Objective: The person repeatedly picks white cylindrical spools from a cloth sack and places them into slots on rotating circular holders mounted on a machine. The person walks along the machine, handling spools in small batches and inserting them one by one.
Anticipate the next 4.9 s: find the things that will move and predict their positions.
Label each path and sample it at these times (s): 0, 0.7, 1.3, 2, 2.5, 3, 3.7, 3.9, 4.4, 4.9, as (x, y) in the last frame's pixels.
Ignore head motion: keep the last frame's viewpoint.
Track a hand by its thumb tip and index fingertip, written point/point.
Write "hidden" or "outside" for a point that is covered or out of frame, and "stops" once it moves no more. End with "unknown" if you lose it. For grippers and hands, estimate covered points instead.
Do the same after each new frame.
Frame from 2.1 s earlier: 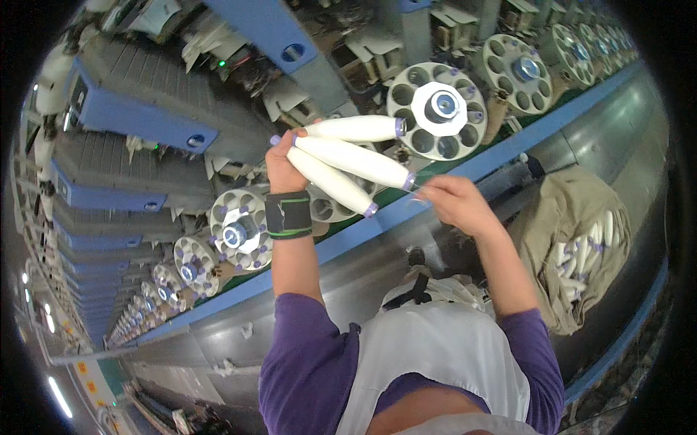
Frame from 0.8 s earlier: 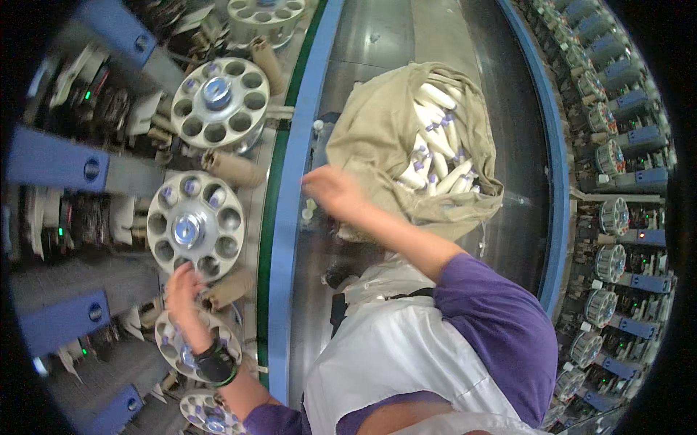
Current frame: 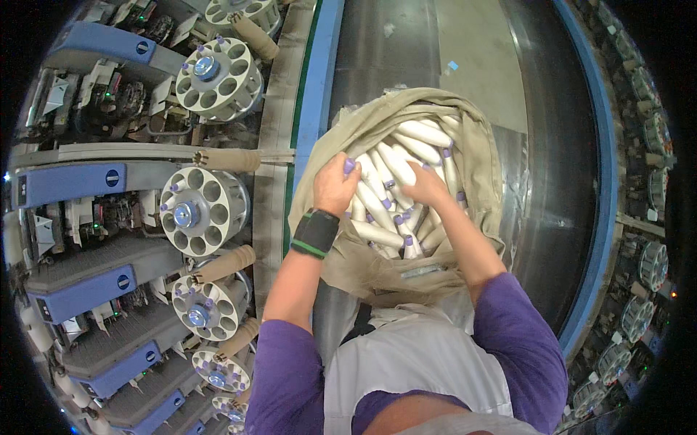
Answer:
bunch of white yarn spools: (376, 172) (258, 301) (189, 334) (198, 260) (212, 300) (216, 341) (228, 377) (219, 354) (236, 361) (242, 338)
left hand: (363, 173)/(357, 171) (226, 305)/(227, 300) (164, 334)/(168, 330) (154, 284)/(158, 279) (172, 318)/(179, 313) (206, 353)/(200, 353) (224, 402)/(220, 395) (214, 386)/(213, 378) (233, 377)/(233, 372) (239, 337)/(234, 339)
right hand: (405, 190)/(410, 162) (286, 245)/(277, 237) (251, 310)/(252, 302) (318, 229)/(322, 234) (225, 244)/(241, 240) (278, 177)/(259, 147) (202, 158)/(208, 152) (239, 322)/(211, 315) (224, 340)/(231, 340) (216, 331)/(222, 333)

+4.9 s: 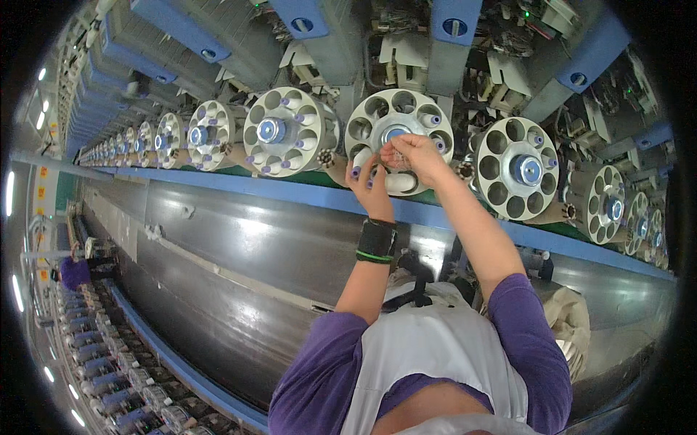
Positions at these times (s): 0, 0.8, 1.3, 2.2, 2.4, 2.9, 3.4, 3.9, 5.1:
bunch of white yarn spools: hidden hidden hidden (592, 308) (594, 289) (611, 210) (588, 185) (604, 227) (578, 176)
left hand: (378, 169)/(372, 159) (550, 314)/(554, 314) (546, 345)/(552, 347) (596, 278)/(595, 280) (580, 225)/(582, 229) (560, 113)/(567, 123) (531, 102)/(536, 111) (570, 150)/(573, 155) (524, 114)/(532, 113)
right hand: (393, 139)/(385, 146) (557, 334)/(561, 332) (546, 349)/(564, 349) (583, 278)/(584, 263) (568, 281)/(558, 265) (573, 274)/(557, 275) (585, 342)/(585, 341) (586, 242)/(579, 227) (567, 314)/(566, 306)

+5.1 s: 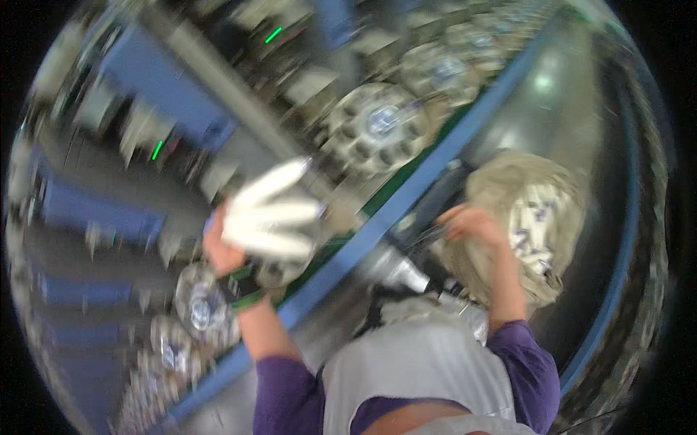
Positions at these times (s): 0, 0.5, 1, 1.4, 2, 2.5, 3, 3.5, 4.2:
bunch of white yarn spools: (270, 214) (267, 214) (272, 241) (271, 248) (260, 257) hidden hidden hidden hidden
bunch of white yarn spools: hidden hidden hidden hidden hidden hidden hidden (554, 220) (471, 188)
left hand: (223, 219)/(230, 204) (220, 213)/(233, 206) (298, 251)/(292, 246) (312, 247)/(305, 241) (196, 213)/(224, 182) (255, 215)/(256, 216) (531, 217)/(531, 209) (538, 194)/(535, 188) (459, 171)/(455, 168)
right hand: (465, 225)/(457, 221) (338, 234)/(318, 253) (313, 244)/(315, 255) (324, 218)/(328, 224) (209, 206)/(219, 207) (299, 234)/(294, 226) (532, 230)/(545, 220) (546, 225)/(558, 224) (479, 194)/(474, 167)

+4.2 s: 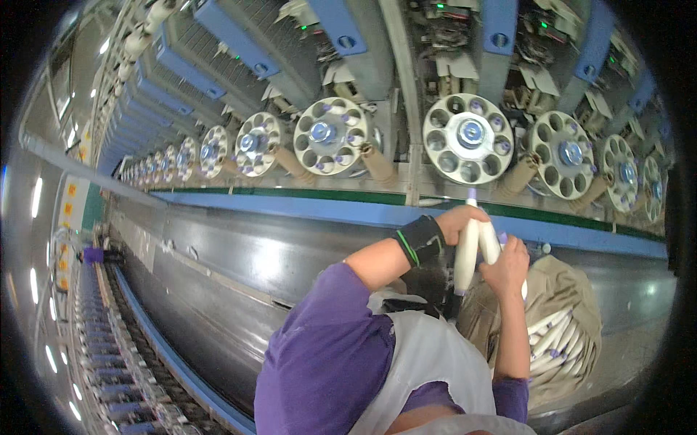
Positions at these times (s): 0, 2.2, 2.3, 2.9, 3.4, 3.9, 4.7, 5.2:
bunch of white yarn spools: (486, 248) (323, 117) (324, 115) (308, 120) (282, 138) (295, 145) hidden hidden
left hand: (489, 222)/(492, 220) (286, 97)/(299, 92) (284, 97)/(298, 91) (263, 111)/(272, 107) (265, 132)/(265, 126) (286, 141)/(278, 135) (306, 126)/(302, 114) (525, 262)/(534, 258)
right hand: (489, 261)/(507, 238) (386, 103)/(384, 93) (386, 107)/(383, 99) (412, 93)/(406, 101) (337, 117)/(333, 122) (326, 126)/(321, 125) (321, 143)/(320, 139) (535, 359)/(540, 360)

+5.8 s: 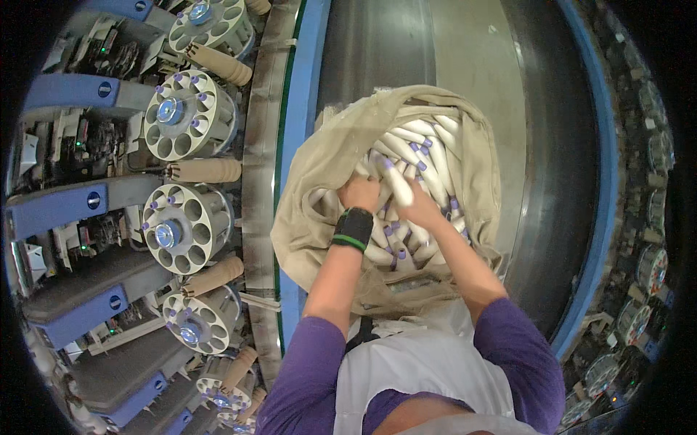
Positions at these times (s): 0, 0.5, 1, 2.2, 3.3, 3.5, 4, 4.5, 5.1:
bunch of white yarn spools: (390, 183) (438, 199) (286, 244) (206, 324) (199, 327) (199, 328) (200, 335) (197, 320) (221, 315)
left hand: (373, 183)/(354, 163) (413, 232)/(401, 175) (276, 297)/(245, 278) (179, 346)/(178, 330) (174, 350)/(171, 336) (172, 352)/(170, 335) (172, 357)/(171, 342) (188, 339)/(177, 326) (192, 344)/(190, 338)
right hand: (403, 211)/(406, 181) (461, 230)/(439, 209) (289, 269)/(270, 245) (217, 348)/(214, 335) (283, 220)/(270, 203) (204, 311)/(203, 305) (318, 172)/(310, 163) (241, 347)/(251, 349) (166, 340)/(172, 341)

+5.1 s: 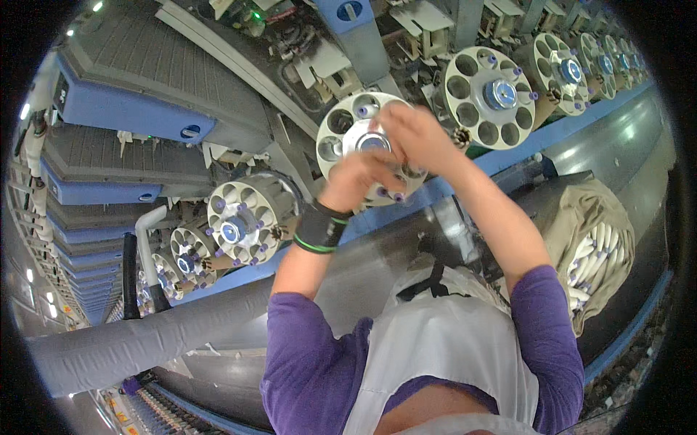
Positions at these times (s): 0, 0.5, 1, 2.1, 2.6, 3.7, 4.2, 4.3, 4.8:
khaki cloth sack of spools: (586, 252) (586, 252) (587, 257) (635, 229) stops
bunch of white yarn spools: hidden hidden hidden (637, 237) (624, 237) (623, 175) (625, 159) (636, 170) (641, 214)
left hand: (378, 165)/(385, 158) (410, 123)/(413, 115) (566, 255)/(555, 266) (600, 243)/(607, 227) (588, 232)/(586, 224) (624, 140)/(624, 139) (632, 131)/(631, 126) (637, 137)/(636, 131) (646, 205)/(644, 191)
right hand: (387, 126)/(380, 135) (519, 198)/(522, 190) (571, 325)/(564, 331) (631, 246)/(636, 245) (626, 239)/(628, 243) (624, 194)/(615, 194) (611, 221)/(603, 215) (618, 226)/(611, 223) (653, 193)/(649, 173)

